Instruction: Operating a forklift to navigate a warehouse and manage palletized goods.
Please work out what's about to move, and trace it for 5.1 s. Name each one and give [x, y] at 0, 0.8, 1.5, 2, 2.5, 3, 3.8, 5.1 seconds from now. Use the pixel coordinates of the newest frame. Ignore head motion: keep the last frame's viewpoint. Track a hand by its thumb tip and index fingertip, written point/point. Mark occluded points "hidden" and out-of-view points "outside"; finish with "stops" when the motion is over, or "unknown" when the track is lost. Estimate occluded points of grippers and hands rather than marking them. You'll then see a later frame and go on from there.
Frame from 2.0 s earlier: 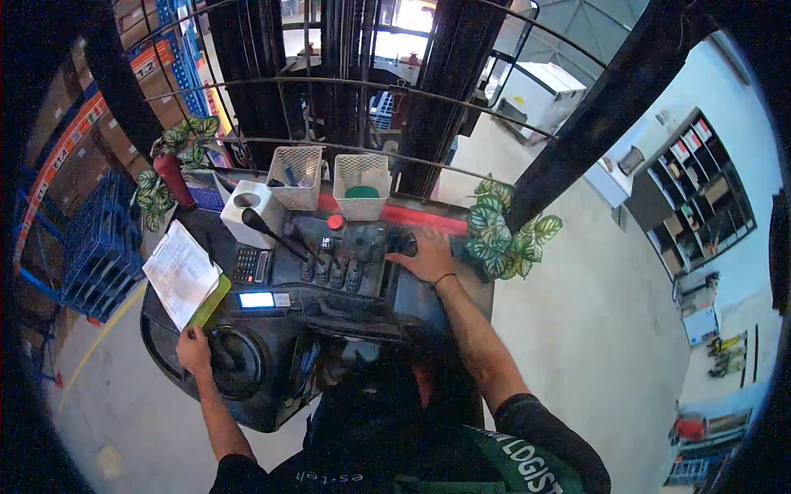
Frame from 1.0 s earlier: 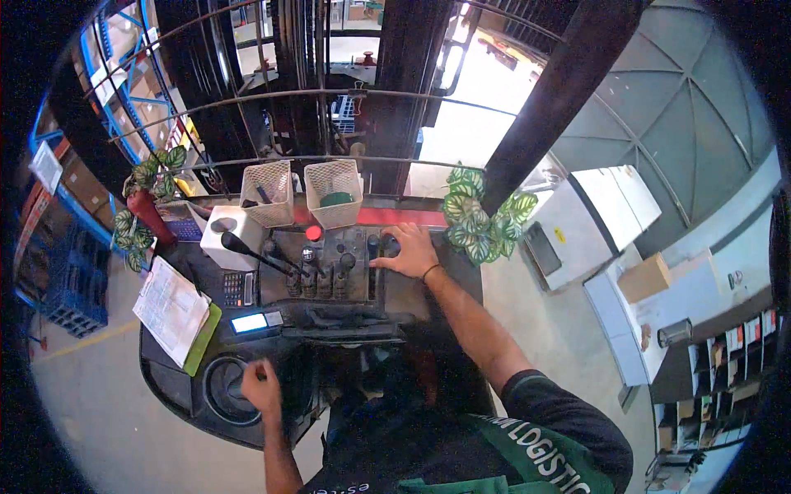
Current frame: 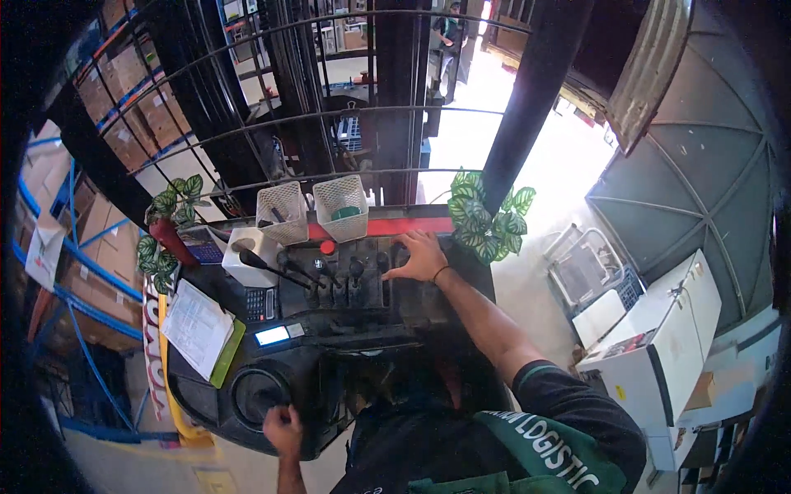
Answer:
black steering wheel with knob: [261, 399] [246, 402] [252, 409] [256, 405] [265, 406] [273, 409] [272, 417] [263, 412]
long black control lever: [253, 259] [253, 259] [253, 259] [253, 259] [253, 259] [253, 259] [253, 259] [258, 214]
black and red forklift: [352, 314] [332, 320] [338, 328] [341, 324] [352, 329] [361, 332] [364, 335] [362, 325]
left hand: [286, 405]/[284, 411] [215, 397]/[216, 401] [212, 403]/[213, 407] [225, 409]/[227, 418] [272, 423]/[274, 430] [288, 419]/[287, 426] [294, 397]/[290, 406] [288, 263]/[260, 242]
right hand: [386, 280]/[398, 239] [366, 284]/[384, 241] [371, 292]/[392, 246] [379, 291]/[397, 247] [387, 290]/[406, 254] [394, 290]/[409, 255] [399, 286]/[415, 252] [400, 277]/[409, 242]

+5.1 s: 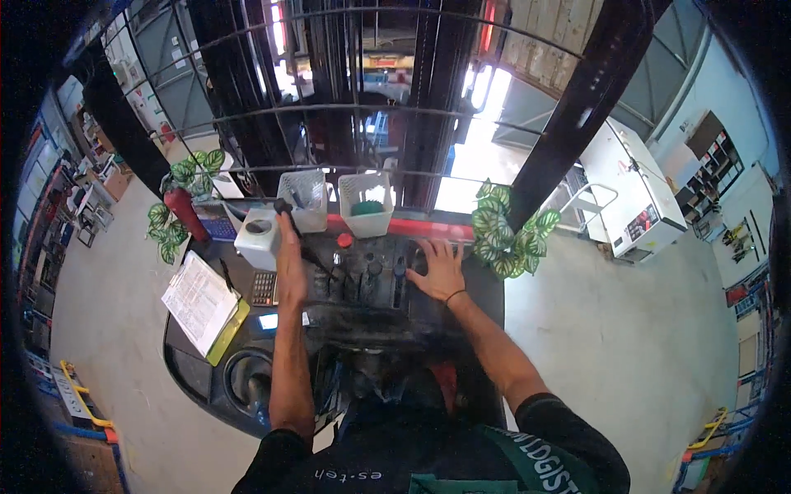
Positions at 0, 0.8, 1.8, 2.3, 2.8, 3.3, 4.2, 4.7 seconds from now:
long black control lever: [287, 215] [287, 217] [266, 244] [267, 269] [267, 279] [268, 275] [272, 278] [266, 281]
short black control lever: [374, 269] [374, 269] [374, 269] [374, 269] [374, 269] [374, 269] [391, 260] [385, 253]
left hand: [305, 246]/[280, 219] [306, 238]/[277, 220] [262, 238]/[250, 236] [256, 249]/[266, 260] [256, 255]/[269, 269] [259, 255]/[267, 265] [269, 260]/[272, 263] [264, 265]/[264, 267]

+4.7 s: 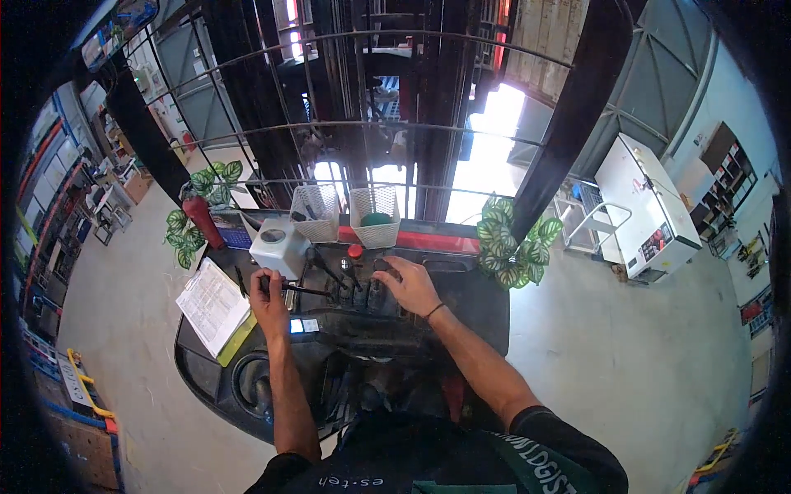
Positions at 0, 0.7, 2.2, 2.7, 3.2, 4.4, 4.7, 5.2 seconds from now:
black steering wheel with knob: [257, 384] [257, 384] [257, 384] [257, 384] [257, 384] [234, 370] [226, 372] [250, 387]
long black control lever: [271, 284] [272, 250] [251, 212] [262, 204] [259, 210] [279, 248] stops
short black control lever: [381, 266] [378, 240] [334, 209] [347, 204] [363, 205] hidden hidden [385, 282]
black and red forklift: [367, 319] [356, 313] [288, 270] [291, 271] [292, 270] [308, 287] [316, 310] [350, 327]
left hand: [274, 271]/[274, 273] [279, 250]/[265, 239] [220, 213]/[197, 193] [218, 212]/[193, 191] [218, 216]/[197, 194] [224, 333]/[200, 324] [212, 382]/[203, 381] [240, 382]/[232, 374]
right hand: [377, 274]/[385, 257] [368, 248]/[378, 248] [281, 215]/[296, 220] [284, 211]/[298, 219] [289, 212]/[303, 224] [330, 263]/[362, 223] [350, 271]/[380, 240] [378, 290]/[400, 254]

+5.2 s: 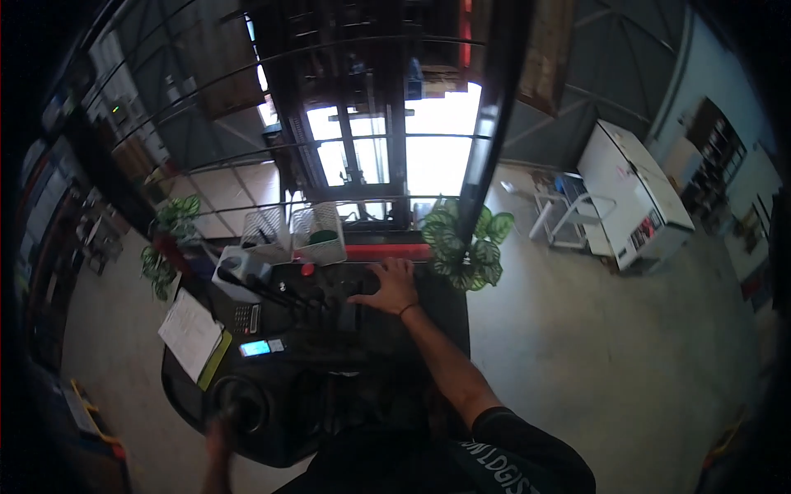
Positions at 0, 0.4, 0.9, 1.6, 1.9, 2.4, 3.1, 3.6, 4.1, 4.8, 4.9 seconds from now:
black steering wheel with knob: [240, 405] [245, 412] [245, 398] [246, 405] [251, 388] [250, 393] [250, 395] [250, 396] [246, 395] stops
black and red forklift: [328, 337] [329, 342] [332, 328] [334, 331] [339, 313] [338, 319] [342, 317] [343, 318] [341, 318] [335, 313] [333, 314]
left hand: [231, 400]/[223, 394] [247, 431]/[240, 424] [226, 364]/[220, 366] [233, 364]/[225, 365] [226, 359]/[220, 362] [221, 388]/[217, 392] [230, 403]/[229, 410] [231, 400]/[232, 409] [284, 377]/[279, 388] [225, 396]/[227, 406] [216, 391]/[218, 401]
right hand: [348, 298]/[368, 259] [356, 304]/[376, 269] [360, 288]/[382, 257] [365, 287]/[385, 257] [371, 268]/[392, 242] [369, 273]/[388, 247] [377, 273]/[385, 249] [378, 275]/[385, 252] [373, 289]/[381, 259] [369, 278]/[373, 251] [367, 276]/[371, 250]

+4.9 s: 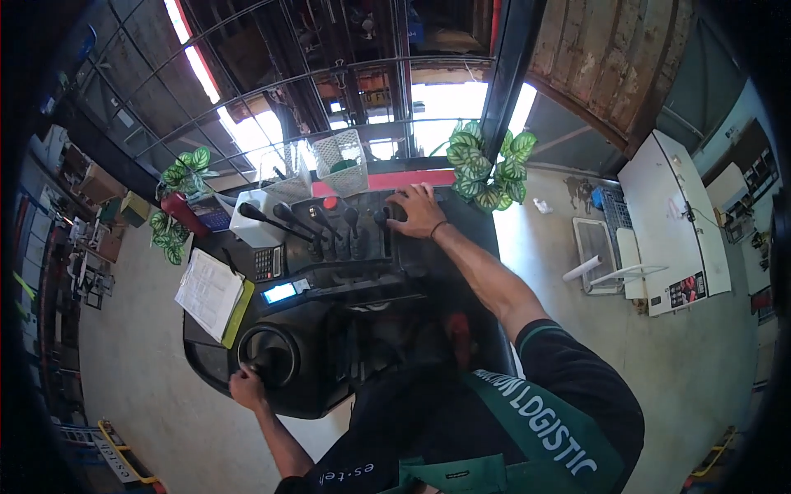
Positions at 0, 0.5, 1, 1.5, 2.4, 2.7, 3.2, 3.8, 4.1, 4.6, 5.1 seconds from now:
black steering wheel with knob: [267, 357] [267, 357] [267, 357] [267, 357] [267, 357] [278, 357] [272, 363] [271, 362] [273, 358] [280, 365] [286, 363]
long black control lever: [253, 214] [260, 196] [262, 192] [264, 195] [263, 222] stops
black and red forklift: [355, 267] [350, 271] [348, 267] [352, 266] [366, 267] [363, 274] [359, 275] [353, 279] [360, 272] [360, 279] [371, 280]
left hand: [241, 360]/[243, 371] [267, 215]/[249, 204] [278, 217]/[250, 198] [288, 224]/[253, 197] [298, 241]/[263, 221] [252, 359]/[229, 363] [278, 318]/[274, 323] [285, 318]/[284, 330] [297, 317]/[294, 327] [238, 349]/[241, 361] [247, 354]/[250, 364]
right hand: [387, 225]/[390, 199] [380, 230]/[384, 204] [379, 227]/[383, 205] [385, 227]/[387, 209] [400, 230]/[403, 208] [394, 243]/[399, 216] [391, 242]/[395, 213] [386, 246]/[392, 217] [393, 244]/[399, 214] [392, 248]/[399, 217] [404, 251]/[410, 220]

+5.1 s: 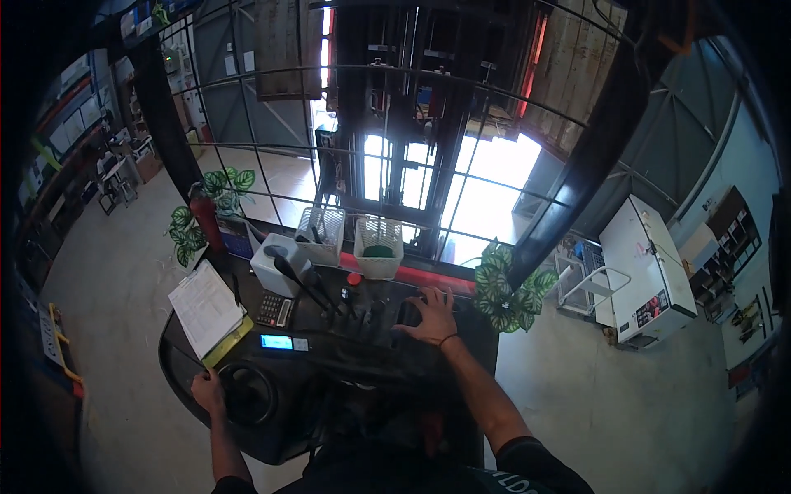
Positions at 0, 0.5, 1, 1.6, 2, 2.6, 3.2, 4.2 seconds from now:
black steering wheel with knob: [245, 393] [249, 395] [235, 387] [223, 389] [234, 392] [236, 403] [239, 405] [231, 410]
short black control lever: [374, 310] [374, 310] [374, 310] [374, 310] [391, 299] [419, 287] [438, 240] [405, 223]
black and red forklift: [355, 346] [362, 342] [349, 337] [329, 337] [338, 348] [346, 341] [351, 334] [346, 331]
left hand: [208, 368]/[207, 378] [210, 370]/[209, 382] [202, 355]/[199, 365] [203, 382]/[199, 380] [265, 388]/[254, 393] [202, 359]/[198, 370] [214, 353]/[209, 364] [193, 370]/[187, 377]
right hand: [395, 328]/[409, 300] [402, 325]/[415, 299] [391, 318]/[403, 293] [371, 319]/[385, 293] [350, 330]/[349, 301] [358, 342]/[352, 311] [376, 336]/[366, 303] [373, 320]/[364, 290]

